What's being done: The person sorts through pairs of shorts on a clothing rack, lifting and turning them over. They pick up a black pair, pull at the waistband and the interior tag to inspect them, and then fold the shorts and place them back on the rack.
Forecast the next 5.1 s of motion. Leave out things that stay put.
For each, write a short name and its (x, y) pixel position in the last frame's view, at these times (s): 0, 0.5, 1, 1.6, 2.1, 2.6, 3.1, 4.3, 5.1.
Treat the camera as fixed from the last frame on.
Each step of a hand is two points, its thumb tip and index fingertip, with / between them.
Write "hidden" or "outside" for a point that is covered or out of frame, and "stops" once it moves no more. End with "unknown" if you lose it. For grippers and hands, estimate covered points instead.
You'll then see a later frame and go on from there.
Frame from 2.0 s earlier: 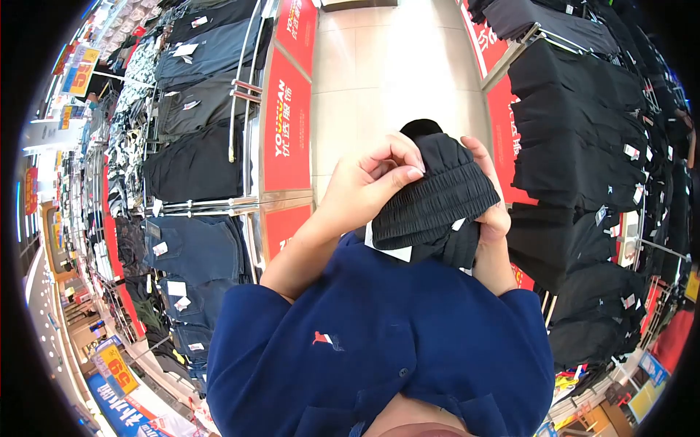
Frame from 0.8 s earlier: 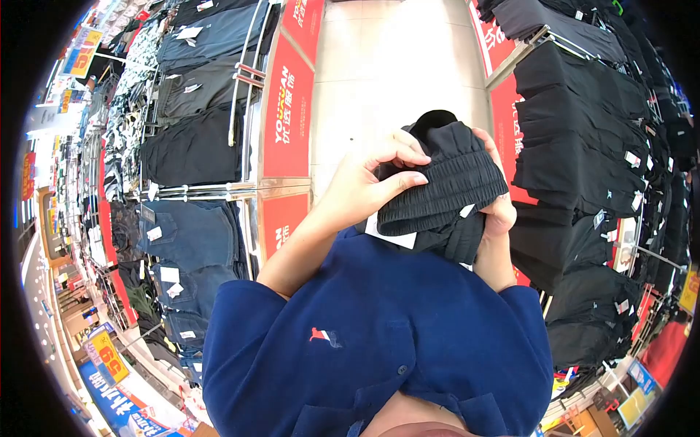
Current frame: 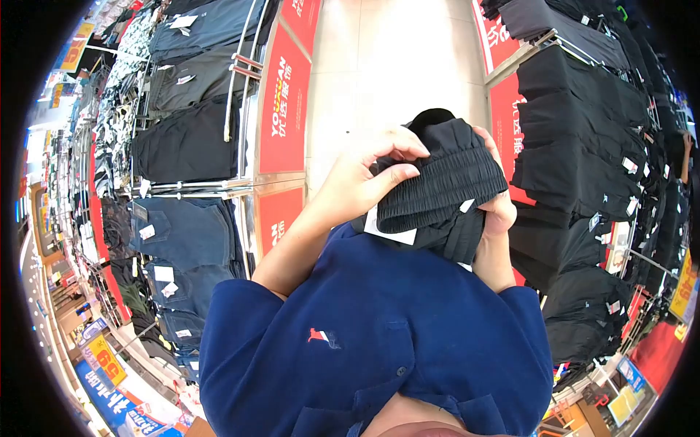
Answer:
black shorts with elastic waistband: (440, 186) (391, 139) (324, 90) (291, 76) (328, 58) (344, 24) outside outside outside
left hand: (412, 169)/(419, 160) (361, 120)/(358, 121) (277, 68)/(282, 75) (240, 56)/(251, 63) (286, 70)/(291, 73) (301, 16)/(315, 12) outside outside (480, 18)/(479, 4)
right hand: (481, 205)/(472, 126) (438, 153)/(429, 83) (374, 95)/(379, 42) (344, 83)/(355, 27) (361, 40)/(371, 11) outside (426, 7)/outside outside outside

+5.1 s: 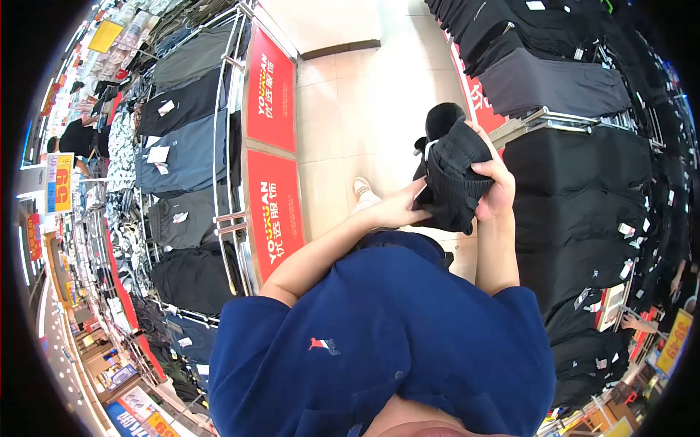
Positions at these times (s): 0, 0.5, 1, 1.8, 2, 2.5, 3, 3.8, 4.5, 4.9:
black shorts with elastic waistband: (453, 175) (373, 128) (345, 103) (326, 67) (359, 62) (391, 19) outside outside outside outside
left hand: (432, 216)/(436, 176) (288, 110)/(299, 99) (326, 112)/(335, 122) (287, 87)/(285, 94) (316, 99)/(307, 106) (376, 43)/(376, 36) (351, 14)/(353, 12) outside (306, 17)/(304, 21) (318, 9)/(313, 18)
right hand: (481, 167)/(462, 122) (410, 120)/(391, 89) (347, 76)/(330, 48) (402, 54)/(387, 41) (409, 43)/(387, 29) outside outside outside outside outside

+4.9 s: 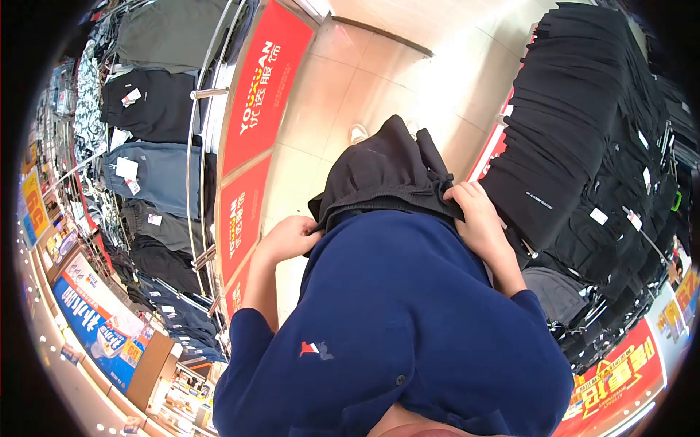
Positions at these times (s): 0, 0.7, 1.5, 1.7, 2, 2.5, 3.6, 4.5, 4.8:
black shorts with elastic waistband: (383, 175) (411, 164) (356, 165) (340, 164) (320, 179) (313, 224) (291, 153) (294, 142) (284, 150)
left hand: (321, 234)/(310, 239) (367, 173)/(374, 154) (231, 160)/(244, 135) (215, 170)/(224, 137) (210, 189)/(213, 150) (273, 162)/(285, 138) (189, 173)/(185, 150) (213, 169)/(216, 165) (205, 179)/(213, 158)
right hand: (462, 214)/(450, 198) (472, 157)/(455, 143) (492, 123)/(471, 101) (479, 118)/(462, 98) (442, 137)/(428, 123) (306, 210)/(283, 149) (432, 83)/(405, 50) (392, 75)/(384, 34) (418, 67)/(381, 26)

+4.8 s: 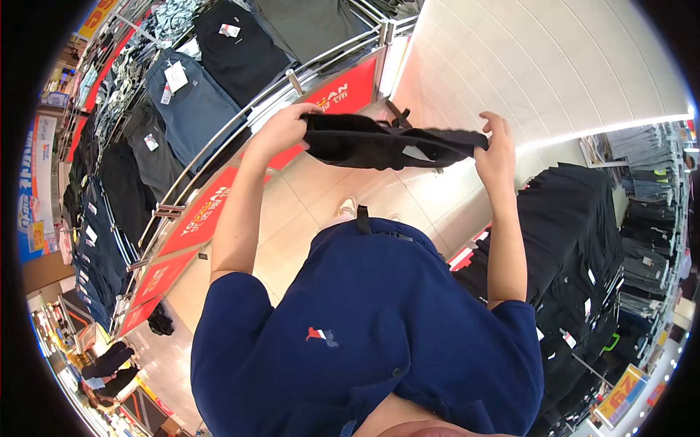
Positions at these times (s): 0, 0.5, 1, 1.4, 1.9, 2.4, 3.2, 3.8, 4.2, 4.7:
black shorts with elastic waistband: (388, 144) (394, 166) (362, 171) (353, 207) (380, 219) (390, 216) (476, 266) (424, 198) (414, 209) (370, 223)
left hand: (304, 121)/(317, 115) (323, 164)/(316, 164) (296, 161)/(296, 158) (292, 236)/(310, 228) (314, 267)/(332, 237) (305, 217)/(312, 209) (235, 131)/(295, 97) (450, 111)/(459, 103) (456, 141)/(461, 143) (381, 168)/(392, 165)
right hand: (486, 145)/(485, 117) (480, 144)/(474, 129) (470, 169)/(457, 153) (460, 214)/(447, 203) (448, 261)/(439, 238) (470, 223)/(468, 215) (575, 236)/(579, 228) (472, 135)/(476, 118) (452, 157)/(456, 123) (390, 178)/(387, 147)

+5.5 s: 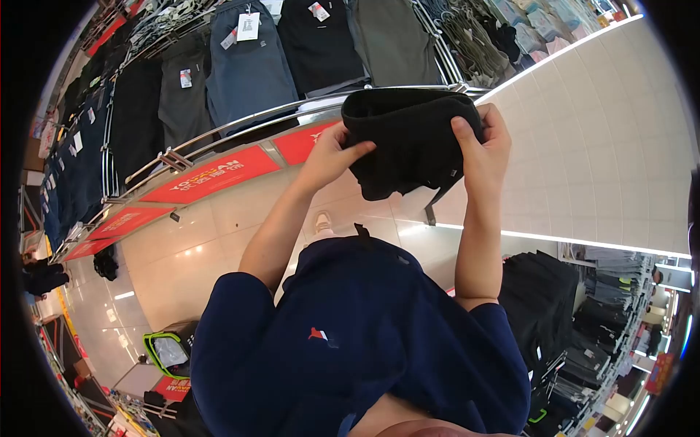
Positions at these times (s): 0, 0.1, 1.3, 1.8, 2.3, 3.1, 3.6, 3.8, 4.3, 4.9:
black shorts with elastic waistband: (410, 140) (405, 131) (411, 102) (408, 107) (385, 119) (387, 135) (395, 103) (394, 121) (411, 172) (443, 211)
left hand: (370, 144)/(371, 129) (364, 130)/(366, 119) (381, 161)/(387, 135) (348, 136)/(343, 92) (344, 97)/(356, 97) (332, 146)/(361, 155) (301, 134)/(310, 137) (278, 160)/(311, 153) (357, 185)/(370, 150) (388, 208)/(410, 184)
right hand: (452, 116)/(466, 126) (448, 109)/(463, 120) (450, 74)/(466, 95) (496, 67)/(477, 58) (463, 64)/(440, 57) (445, 67)/(426, 65) (484, 78)/(470, 68) (501, 124)/(491, 110) (469, 159)/(481, 165) (492, 227)/(494, 199)

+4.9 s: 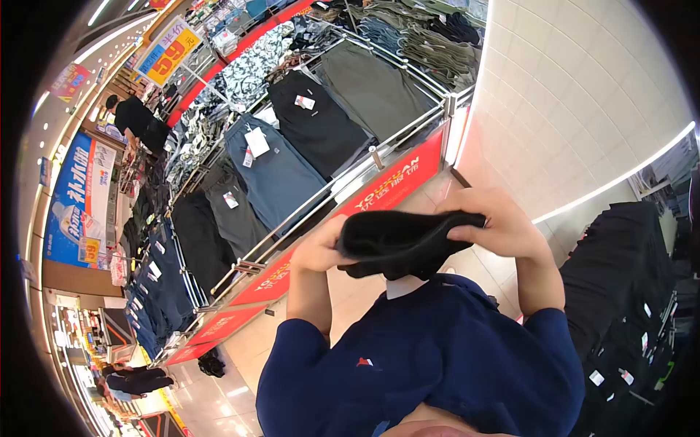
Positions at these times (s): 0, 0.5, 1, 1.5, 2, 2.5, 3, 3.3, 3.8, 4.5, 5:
black shorts with elastic waistband: (402, 243) (399, 280) (429, 174) (455, 188) (468, 173) (467, 152) (388, 84) (346, 59) (317, 44) (264, 55) (265, 65)
left hand: (363, 257)/(378, 232) (426, 239)/(451, 239) (418, 188)/(444, 176) (433, 189)/(452, 174) (468, 191)/(481, 175) (466, 236)/(477, 223) (395, 176)/(410, 173) (348, 130)/(362, 134) (332, 130)/(346, 128) (283, 111)/(276, 106) (271, 122)/(270, 122)
right hand: (451, 236)/(437, 212) (445, 248)/(429, 234) (415, 48)/(405, 46) (424, 57)/(420, 57) (447, 58)/(439, 58) (499, 72)/(485, 66) (353, 7)/(361, 6) outside outside outside (260, 1)/(257, 1)

